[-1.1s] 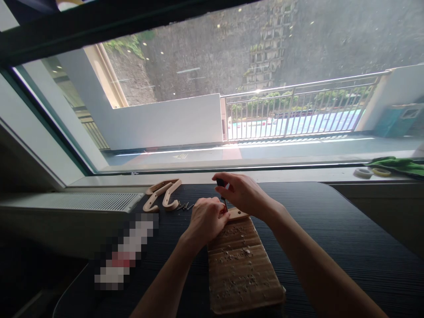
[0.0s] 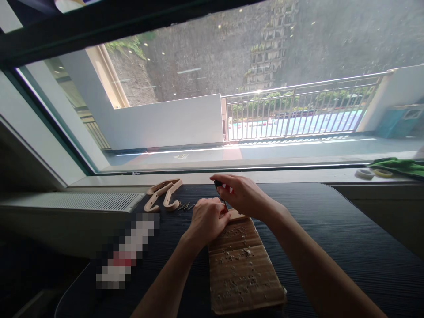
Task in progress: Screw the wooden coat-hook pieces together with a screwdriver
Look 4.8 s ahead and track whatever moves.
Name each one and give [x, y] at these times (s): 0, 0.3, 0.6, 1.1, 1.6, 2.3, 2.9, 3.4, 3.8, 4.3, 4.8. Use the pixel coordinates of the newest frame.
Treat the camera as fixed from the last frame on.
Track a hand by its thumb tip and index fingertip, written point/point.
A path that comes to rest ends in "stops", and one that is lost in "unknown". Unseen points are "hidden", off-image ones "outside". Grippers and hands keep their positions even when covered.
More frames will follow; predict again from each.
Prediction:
right hand: [221, 188]/[211, 178] [222, 188]/[213, 179] [221, 189]/[216, 180] [222, 187]/[218, 180] [223, 187]/[214, 178] [224, 186]/[214, 180] [224, 185]/[213, 178] [222, 185]/[215, 179] [224, 184]/[220, 177] [222, 188]/[213, 183] [222, 186]/[214, 178]

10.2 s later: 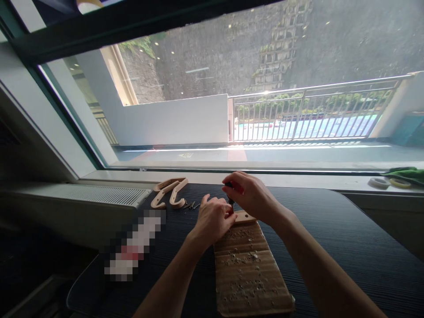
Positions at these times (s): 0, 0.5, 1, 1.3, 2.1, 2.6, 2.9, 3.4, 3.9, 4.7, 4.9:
small black-handled screwdriver: [231, 197] [229, 195] [235, 199] [228, 205] [230, 190] [230, 184] [229, 183] [226, 182] [224, 178] stops
wooden coat hook with screw holes: [244, 217] [239, 216] [246, 217] [244, 219] [234, 204] [233, 202] [233, 201] [230, 199] stops
left hand: [237, 214]/[233, 218] [234, 214]/[233, 217] [235, 218]/[237, 218] [232, 222]/[233, 221] [230, 205]/[229, 206] [229, 202]/[228, 202] [229, 201]/[227, 201] [228, 198]/[226, 200] [225, 196]/[224, 198] stops
right hand: [226, 189]/[224, 185] [226, 189]/[224, 187] [237, 196]/[233, 199] [229, 202]/[224, 203] [244, 190]/[237, 194] [241, 182]/[239, 188] [240, 181]/[237, 186] [234, 178]/[234, 185] [230, 175]/[231, 179] [228, 177]/[232, 180] [231, 173]/[230, 178]

